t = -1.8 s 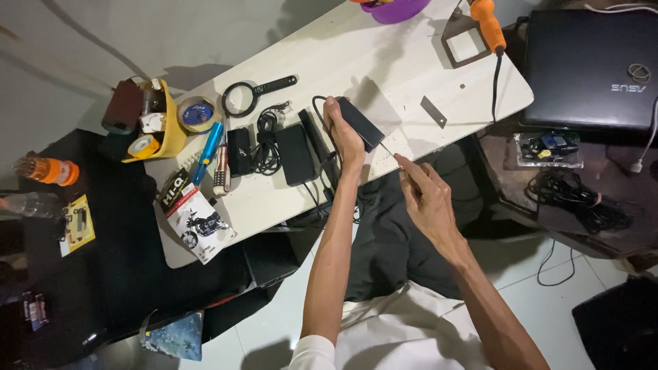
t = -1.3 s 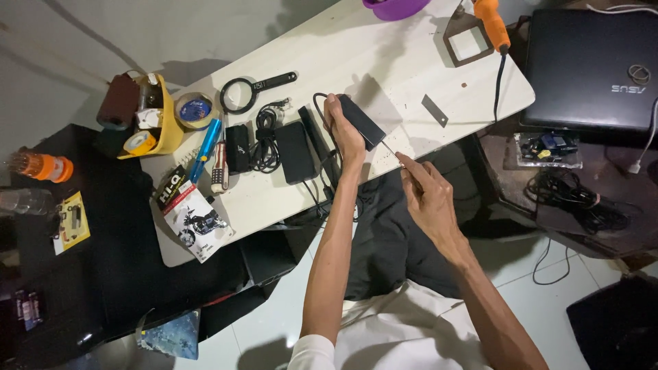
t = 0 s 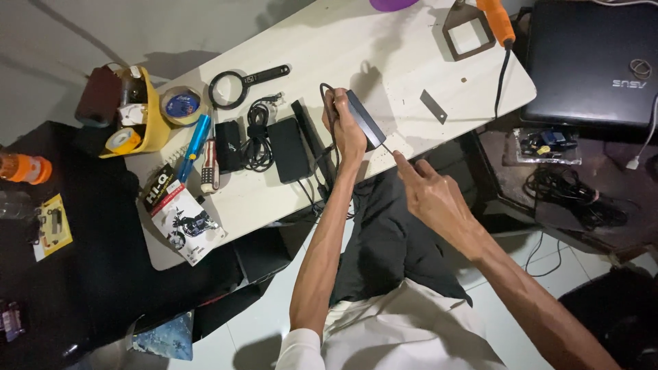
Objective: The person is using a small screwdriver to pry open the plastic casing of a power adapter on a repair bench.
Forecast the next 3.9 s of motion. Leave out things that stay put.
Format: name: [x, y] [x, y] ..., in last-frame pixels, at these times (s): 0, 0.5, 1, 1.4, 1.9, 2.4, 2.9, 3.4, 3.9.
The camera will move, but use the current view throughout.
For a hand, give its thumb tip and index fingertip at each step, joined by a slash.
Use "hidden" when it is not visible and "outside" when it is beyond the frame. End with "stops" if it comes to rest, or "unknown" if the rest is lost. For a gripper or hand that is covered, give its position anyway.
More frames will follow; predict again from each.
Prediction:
black power adapter with cable: [364, 119] [364, 120] [361, 121] [360, 121] [361, 123] [362, 123] [363, 128] [363, 130] [359, 133]
small orange-handled screwdriver: [399, 160] [398, 159] [402, 163] [396, 161] [398, 164] [394, 163] [408, 170] [405, 170] [399, 169]
left hand: [339, 89]/[352, 101] [337, 90]/[350, 100] [335, 91]/[350, 103] [332, 92]/[348, 104] [333, 93]/[348, 104] [334, 93]/[348, 103] [331, 92]/[349, 103] [336, 97]/[349, 106] [330, 101]/[344, 111]

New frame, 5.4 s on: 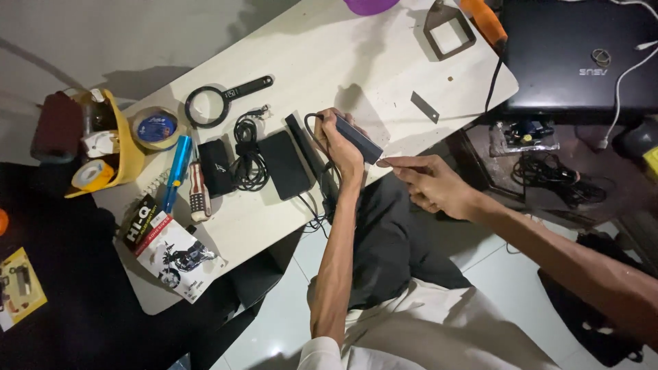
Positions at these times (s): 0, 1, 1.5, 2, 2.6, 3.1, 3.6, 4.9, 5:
black power adapter with cable: [359, 140] [363, 159] [368, 154] [367, 148] [364, 153] [383, 154] [393, 148] [474, 132] [503, 144]
small orange-handled screwdriver: [405, 168] [405, 166] [405, 171] [406, 166] [406, 173] [428, 164] [437, 144] [456, 115] [459, 113]
left hand: [328, 113]/[341, 120] [328, 115]/[343, 123] [326, 116]/[341, 122] [324, 118]/[338, 123] [324, 113]/[340, 120] [325, 104]/[345, 112] [334, 104]/[352, 112] [402, 109]/[383, 83] [409, 123]/[383, 92]
right hand: [396, 172]/[383, 159] [403, 169]/[386, 161] [410, 177]/[392, 169] [404, 165]/[390, 162] [402, 168]/[386, 152] [417, 163]/[410, 165] [428, 143]/[413, 149] [429, 125]/[450, 120] [429, 122]/[456, 116]

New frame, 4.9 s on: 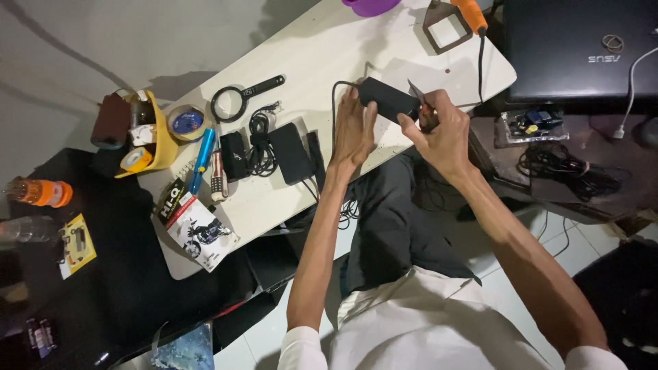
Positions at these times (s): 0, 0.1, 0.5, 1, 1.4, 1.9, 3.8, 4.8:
black power adapter with cable: [389, 100] [389, 99] [382, 88] [383, 97] [379, 108] [372, 121] stops
small orange-handled screwdriver: [424, 104] [425, 101] [421, 85] [423, 92] [418, 103] [411, 115] hidden [406, 80]
left hand: [379, 102]/[367, 82] [388, 115]/[368, 89] [418, 159]/[399, 111] [403, 165]/[411, 152] [433, 163]/[414, 124] [409, 147]/[377, 117] [365, 279]/[361, 272] [398, 113]/[400, 102]
right hand: [399, 113]/[419, 108] [400, 111]/[423, 104] [402, 99]/[419, 90] [402, 103]/[414, 94] [395, 110]/[411, 107] [388, 117]/[408, 121] [447, 124]/[427, 116] [395, 85]/[401, 53]

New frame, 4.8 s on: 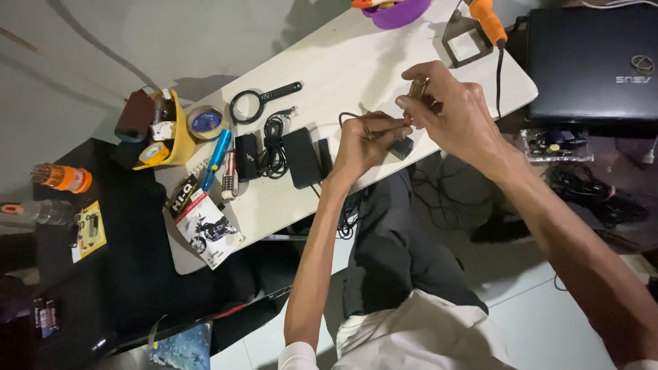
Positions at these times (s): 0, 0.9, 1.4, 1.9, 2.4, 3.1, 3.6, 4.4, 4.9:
black power adapter with cable: [392, 140] [392, 140] [392, 140] [392, 140] [392, 140] [374, 132] [388, 134] stops
small orange-handled screwdriver: [415, 101] [414, 108] [413, 110] [410, 113] [412, 112] [408, 127] [406, 136] [417, 163] [424, 168]
left hand: [406, 133]/[409, 122] [406, 140]/[409, 127] [407, 137]/[408, 128] [403, 138]/[406, 130] [403, 139]/[406, 132] [389, 144]/[387, 131] [402, 152]/[354, 109] [396, 156]/[359, 105] [407, 155]/[367, 104]
right hand: [403, 105]/[411, 74] [405, 111]/[407, 87] [402, 116]/[411, 101] [399, 117]/[405, 101] [399, 118]/[407, 104] [398, 133]/[406, 131] [405, 141]/[411, 140] [416, 166]/[405, 150] [426, 174]/[415, 157]

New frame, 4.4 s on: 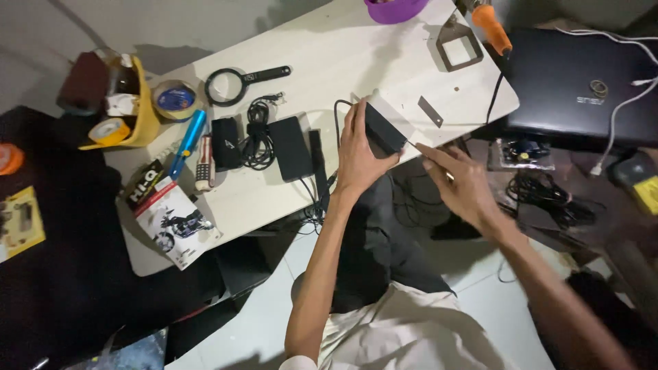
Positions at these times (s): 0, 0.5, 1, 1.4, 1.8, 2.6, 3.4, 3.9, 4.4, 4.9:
black power adapter with cable: [382, 127] [389, 128] [392, 127] [392, 127] [394, 127] [397, 133] [392, 147] [374, 139] [379, 132] [381, 134]
small orange-handled screwdriver: [429, 159] [435, 165] [439, 167] [440, 167] [439, 166] [452, 156] [436, 175] [438, 186] [422, 186] [421, 189]
left hand: [401, 151]/[366, 96] [412, 151]/[375, 95] [413, 150]/[378, 95] [413, 150]/[377, 96] [418, 148]/[384, 97] [408, 152]/[385, 106] [353, 120]/[389, 118] [344, 106]/[379, 116] [359, 99]/[376, 96] [362, 101]/[378, 98]
right hand: [427, 163]/[416, 146] [435, 171]/[426, 153] [439, 172]/[430, 157] [440, 173]/[430, 157] [440, 171]/[429, 155] [414, 164]/[435, 148] [406, 172]/[425, 166] [409, 177]/[422, 176] [422, 187]/[414, 169] [419, 188]/[411, 171]

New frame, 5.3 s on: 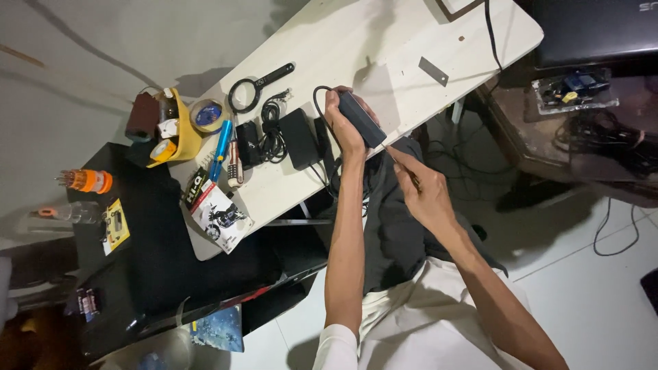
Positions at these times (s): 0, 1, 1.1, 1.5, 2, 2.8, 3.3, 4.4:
small orange-handled screwdriver: [406, 170] [407, 158] [406, 158] [401, 158] [404, 159] [405, 159] [405, 157] [395, 156]
left hand: [331, 92]/[348, 89] [334, 99]/[354, 92] [334, 99]/[354, 92] [335, 104]/[353, 94] [336, 102]/[353, 93] [337, 97]/[357, 91] [337, 95]/[360, 91] [340, 108]/[349, 94]

